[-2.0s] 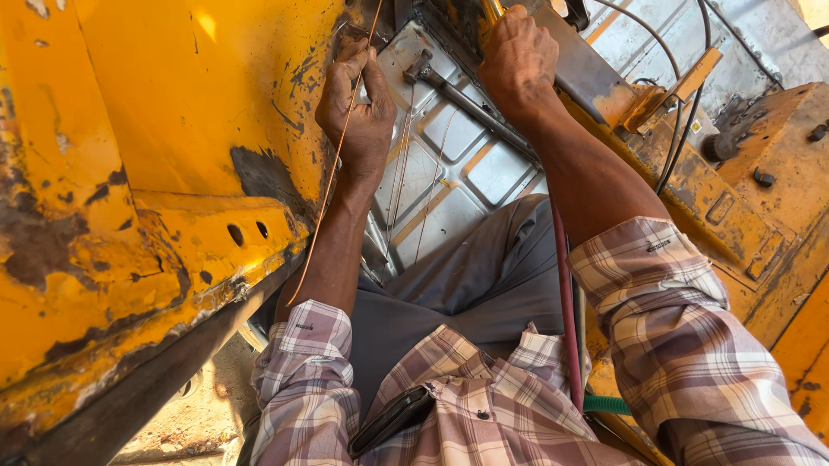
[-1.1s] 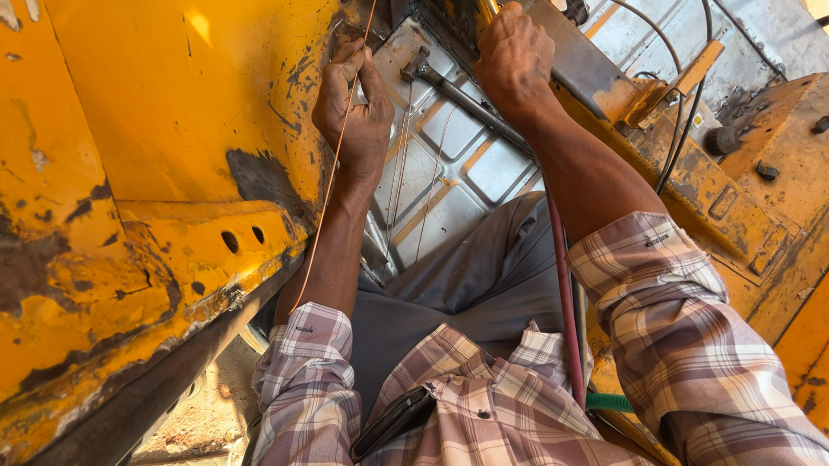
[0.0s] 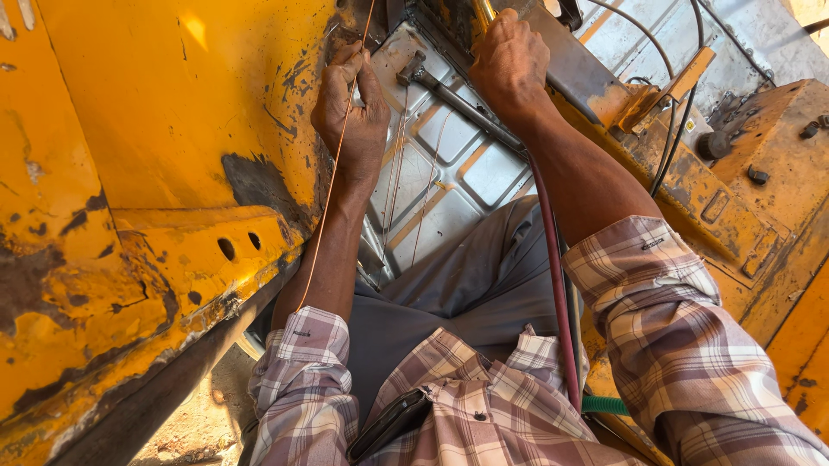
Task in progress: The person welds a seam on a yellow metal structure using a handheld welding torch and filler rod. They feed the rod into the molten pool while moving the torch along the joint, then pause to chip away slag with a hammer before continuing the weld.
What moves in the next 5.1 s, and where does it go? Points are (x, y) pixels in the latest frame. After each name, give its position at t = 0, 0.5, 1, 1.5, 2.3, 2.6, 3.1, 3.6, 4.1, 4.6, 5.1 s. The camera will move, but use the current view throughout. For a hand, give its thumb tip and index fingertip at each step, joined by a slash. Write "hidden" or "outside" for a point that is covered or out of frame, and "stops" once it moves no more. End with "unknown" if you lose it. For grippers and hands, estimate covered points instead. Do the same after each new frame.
brass gas welding torch: (486, 17) (484, 15) (482, 15) (481, 13) (480, 13) (481, 15) (480, 11) (482, 10) outside outside outside
right hand: (483, 51)/(501, 36) (481, 54)/(499, 36) (483, 57)/(499, 35) (477, 54)/(497, 32) (484, 55)/(499, 31) (479, 52)/(495, 34) (478, 54)/(494, 34) (480, 53)/(496, 33) (503, 29)/(506, 17) outside (513, 5)/outside

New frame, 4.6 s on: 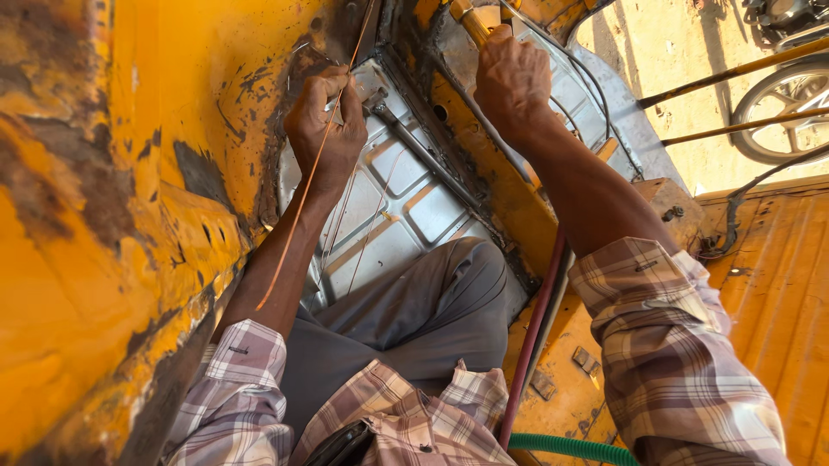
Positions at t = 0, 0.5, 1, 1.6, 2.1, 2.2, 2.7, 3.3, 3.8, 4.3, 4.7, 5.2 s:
right hand: (500, 67)/(502, 56) (493, 72)/(502, 49) (501, 70)/(493, 22) (500, 75)/(497, 18) (499, 75)/(495, 21) (498, 74)/(494, 23) (496, 69)/(495, 18) (495, 71)/(494, 23) (496, 68)/(493, 25) (488, 76)/(492, 29) (490, 76)/(493, 26) (491, 80)/(492, 32)

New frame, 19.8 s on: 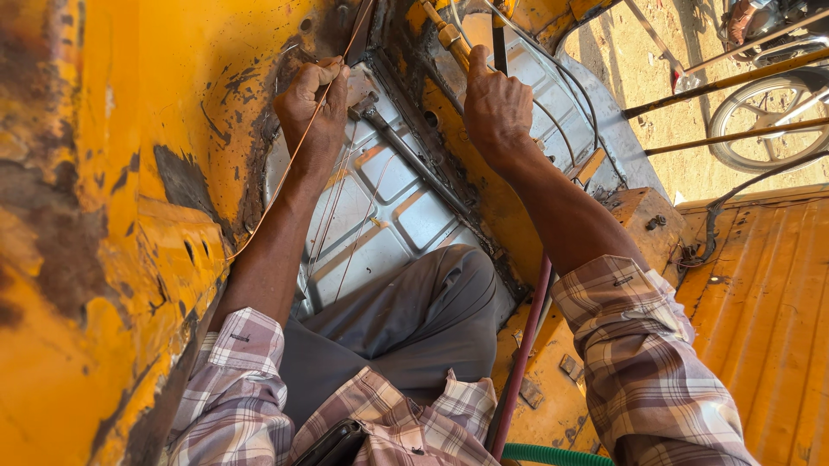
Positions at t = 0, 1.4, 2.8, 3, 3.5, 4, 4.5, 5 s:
brass gas welding torch: (460, 49) (460, 50) (460, 56) (460, 55) (460, 53) (460, 58) (478, 131) (484, 199)
thin copper filler rod: (307, 131) (304, 128) (307, 124) (306, 122) (307, 117) (308, 118) (309, 136) (308, 181)
left hand: (347, 72)/(343, 78) (346, 71)/(343, 76) (347, 70)/(342, 77) (346, 70)/(343, 75) (345, 69)/(340, 76) (345, 70)/(341, 75) (360, 96)/(350, 107) (381, 144)/(375, 148)
right hand: (480, 90)/(482, 57) (479, 93)/(484, 58) (481, 94)/(482, 63) (480, 91)/(481, 63) (480, 92)/(482, 60) (478, 95)/(480, 64) (469, 160)/(473, 115) (466, 212)/(484, 180)

